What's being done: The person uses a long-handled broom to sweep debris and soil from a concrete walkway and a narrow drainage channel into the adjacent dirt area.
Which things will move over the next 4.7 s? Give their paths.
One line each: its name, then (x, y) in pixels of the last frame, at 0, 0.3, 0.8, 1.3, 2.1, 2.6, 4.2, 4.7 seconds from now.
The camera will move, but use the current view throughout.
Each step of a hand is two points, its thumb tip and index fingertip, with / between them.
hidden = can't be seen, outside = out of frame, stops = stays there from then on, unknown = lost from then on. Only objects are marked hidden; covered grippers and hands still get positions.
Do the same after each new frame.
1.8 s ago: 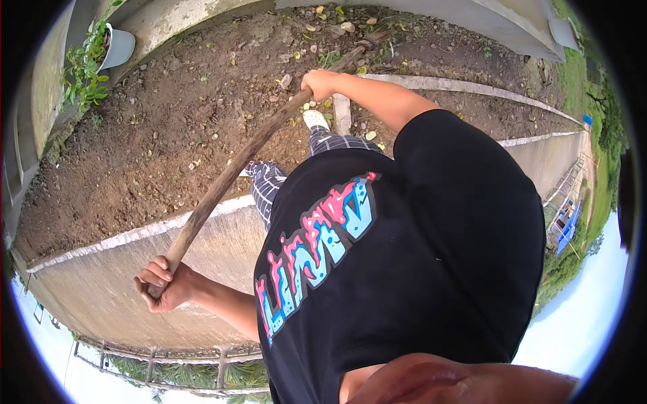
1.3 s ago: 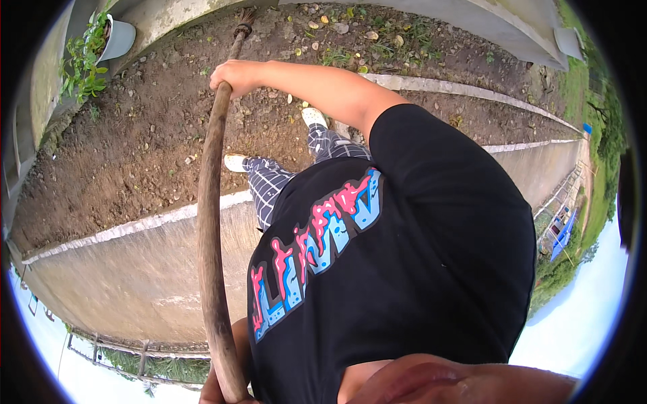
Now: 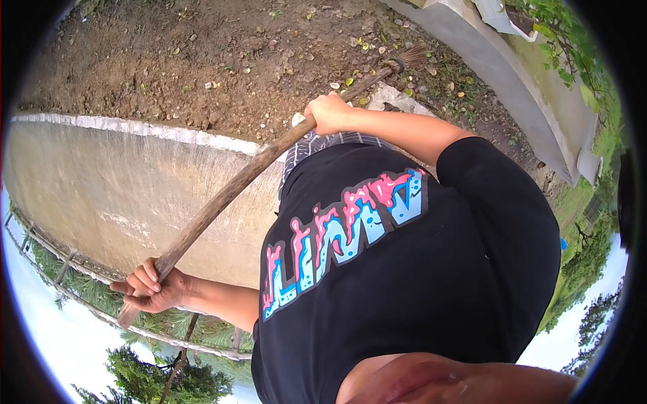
long wooden-handled broom: (271, 154) (217, 168) (184, 185) (183, 214) (202, 187) (222, 170) (500, 152) (464, 157)
left hand: (125, 299)/(111, 284) outside/(224, 400) (165, 387)/(164, 394) outside (129, 332)/(113, 335) (97, 283)/(76, 279) unknown
right hand: (321, 130)/(313, 127) (235, 124)/(232, 119) (210, 142)/(205, 140) (207, 175)/(203, 173) (246, 145)/(241, 142) (273, 142)/(268, 137) (480, 97)/(475, 102) (488, 197)/(481, 190)

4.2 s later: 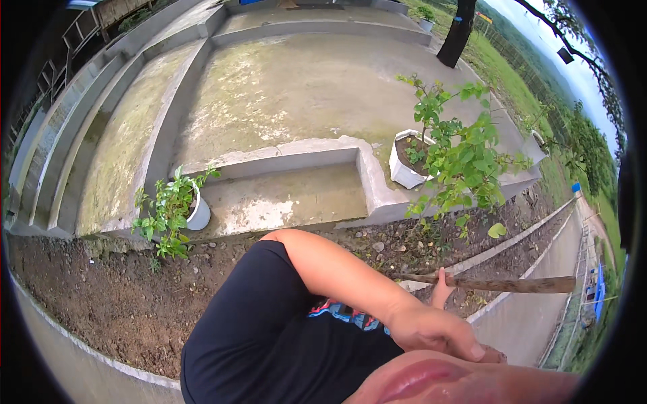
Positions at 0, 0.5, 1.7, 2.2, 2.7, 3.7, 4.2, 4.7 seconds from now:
long wooden-handled broom: (475, 285) (454, 330) (328, 354) (322, 345) (327, 355) (313, 321) (323, 309) (338, 320)
left hand: (460, 365)/(478, 385) (455, 257)/(468, 260) (323, 324)/(328, 325) (316, 323)/(321, 325) (318, 338)/(324, 339) (312, 297)/(316, 299) (339, 278)/(341, 283) (349, 296)/(355, 300)
right hand: (442, 268)/(442, 274) (478, 334)/(473, 333) outside outside/(303, 396) outside outside (266, 385)/(274, 368) (227, 403)/(231, 390)

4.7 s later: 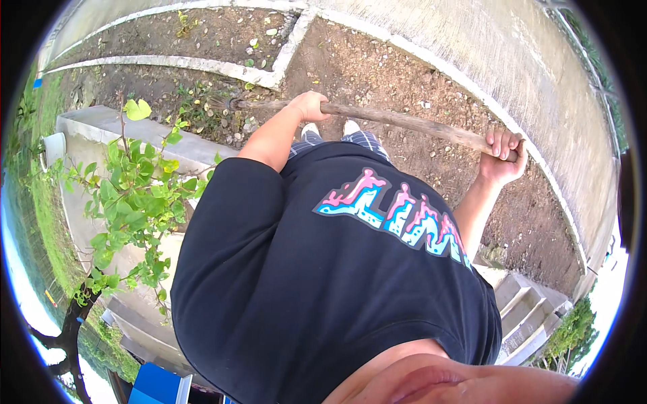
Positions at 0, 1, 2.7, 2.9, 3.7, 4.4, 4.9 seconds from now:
long wooden-handled broom: (369, 114) (238, 124) (202, 40) (207, 10) outside (161, 19) (144, 5)
left hand: (328, 116)/(323, 107) (249, 89)/(248, 96) (204, 44)/(200, 48) (205, 35)/(201, 38) (183, 29)/(190, 31) (194, 67)/(199, 69) (162, 39)/(168, 43)

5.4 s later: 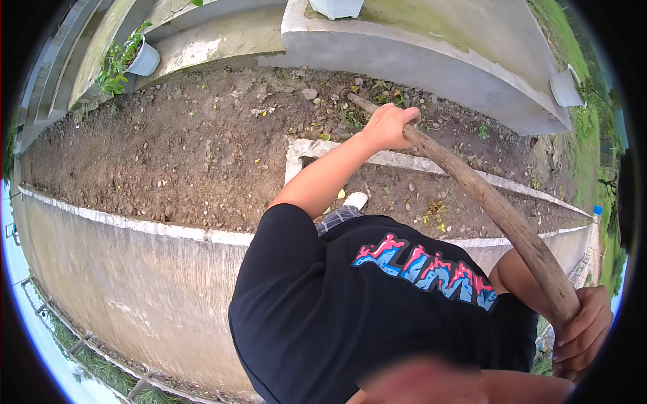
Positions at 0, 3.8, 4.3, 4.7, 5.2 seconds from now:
long wooden-handled broom: (450, 162) (491, 218) (471, 196) (489, 214) (493, 236)
left hand: (406, 132)/(410, 121) (453, 182)/(459, 171) (399, 162)/(403, 147) (417, 173)/(421, 162) (437, 200)/(446, 189)

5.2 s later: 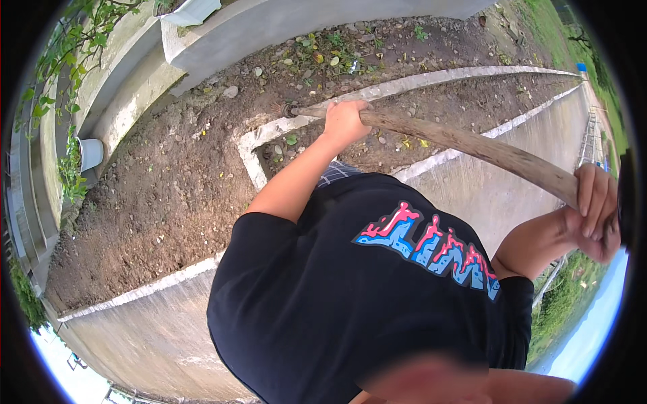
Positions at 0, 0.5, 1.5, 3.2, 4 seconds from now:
long wooden-handled broom: (430, 131) (486, 151) (460, 94) (444, 47) (492, 74)
left hand: (367, 124)/(372, 108) (426, 129)/(429, 117) (394, 86)/(393, 72) (402, 61)/(404, 49) (417, 50)/(423, 48)
right hand: (608, 223)/(608, 229) (610, 240)/(608, 237) unknown

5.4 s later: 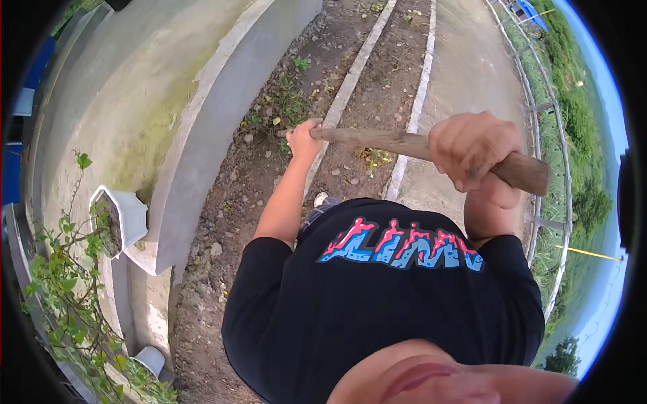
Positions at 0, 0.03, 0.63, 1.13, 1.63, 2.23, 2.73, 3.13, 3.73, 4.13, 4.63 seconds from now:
long wooden-handled broom: (379, 140) (372, 142) (430, 135) (459, 131) (485, 136) (482, 166) (488, 131) (490, 102) (488, 75) (479, 66) (402, 35)
left hand: (319, 135)/(319, 128) (322, 129)/(321, 123) (371, 134)/(368, 124) (396, 127)/(392, 121) (410, 128)/(411, 119) (408, 151)/(410, 146) (418, 131)/(421, 123) (424, 112)/(426, 105) (424, 96)/(425, 86) (425, 89)/(424, 78) (412, 39)/(401, 36)
right hand: (478, 182)/(473, 175) (479, 198)/(475, 190) (562, 194)/(546, 182) (576, 162)/(571, 161) (578, 178)/(577, 176) (553, 197)/(549, 193) (554, 141)/(552, 138) (549, 100)/(547, 98) (545, 68)/(545, 66) (535, 55)/(534, 53) (491, 6)/outside

